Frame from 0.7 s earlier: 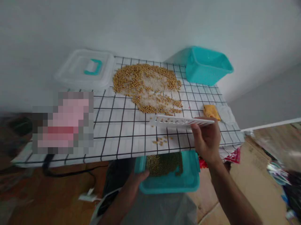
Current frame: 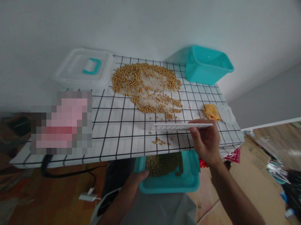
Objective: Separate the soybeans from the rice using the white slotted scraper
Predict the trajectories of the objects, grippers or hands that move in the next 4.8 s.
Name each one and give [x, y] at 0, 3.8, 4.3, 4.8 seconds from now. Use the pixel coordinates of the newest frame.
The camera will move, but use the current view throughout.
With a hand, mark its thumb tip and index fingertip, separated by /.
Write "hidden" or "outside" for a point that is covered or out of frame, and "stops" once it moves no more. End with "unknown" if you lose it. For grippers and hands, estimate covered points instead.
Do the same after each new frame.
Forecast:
white slotted scraper: [180, 128] [122, 135] [194, 130] [208, 117]
teal plastic container with soybeans: [168, 171] [126, 181] [133, 177] [161, 172]
left hand: [148, 169]/[149, 161] [94, 195]/[96, 185] [109, 182]/[108, 179] [142, 172]/[143, 166]
right hand: [192, 128]/[194, 124] [138, 140]/[136, 133] [206, 136]/[210, 131] [221, 122]/[224, 120]

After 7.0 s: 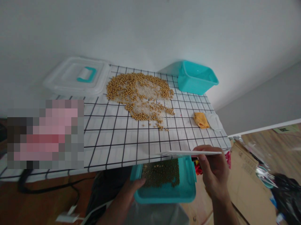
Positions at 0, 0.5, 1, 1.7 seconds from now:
white slotted scraper: [189, 154] [186, 121] [180, 129] [190, 145]
right hand: [201, 155]/[201, 152] [198, 125]/[200, 121] [193, 132]/[194, 131] [199, 148]/[200, 144]

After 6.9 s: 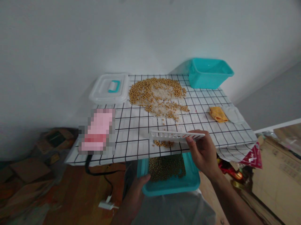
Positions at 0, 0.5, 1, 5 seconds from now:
white slotted scraper: [176, 136] [183, 154] [175, 121] [190, 136]
right hand: [188, 139]/[189, 136] [197, 154]/[199, 151] [188, 122]/[189, 121] [201, 138]/[202, 135]

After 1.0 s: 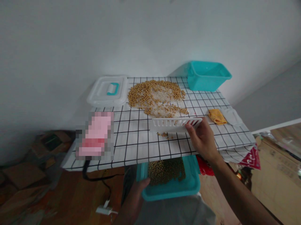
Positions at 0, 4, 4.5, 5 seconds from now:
white slotted scraper: [175, 124] [190, 140] [200, 138] [192, 153]
right hand: [188, 125]/[188, 124] [201, 142]/[202, 138] [210, 141]/[212, 137] [205, 155]/[206, 152]

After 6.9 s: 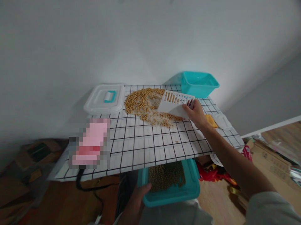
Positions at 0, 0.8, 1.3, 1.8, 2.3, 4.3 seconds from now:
white slotted scraper: [176, 104] [176, 107] [189, 107] [185, 110] [188, 111] [207, 137]
teal plastic container with soybeans: hidden [179, 177] [183, 175] [183, 175] [185, 174] [189, 172]
right hand: [183, 104]/[186, 102] [184, 108]/[187, 107] [197, 109]/[202, 110] [193, 113]/[198, 113] [197, 116]/[201, 115] [217, 148]/[222, 146]

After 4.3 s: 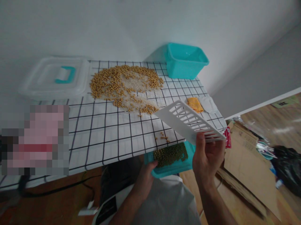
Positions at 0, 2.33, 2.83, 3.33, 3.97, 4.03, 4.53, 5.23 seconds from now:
white slotted scraper: [189, 124] [159, 110] [162, 119] [171, 141] [170, 94] [166, 93] [165, 98] [168, 101]
teal plastic container with soybeans: [171, 159] [158, 165] stops
left hand: [157, 160]/[160, 151] [139, 167]/[142, 161] [138, 167]/[143, 157] unknown
right hand: [200, 135]/[204, 132] [170, 109]/[172, 107] [174, 117]/[176, 114] [184, 139]/[184, 135] [184, 98]/[188, 95] [181, 97]/[184, 94] [180, 99]/[182, 97] [182, 103]/[185, 101]

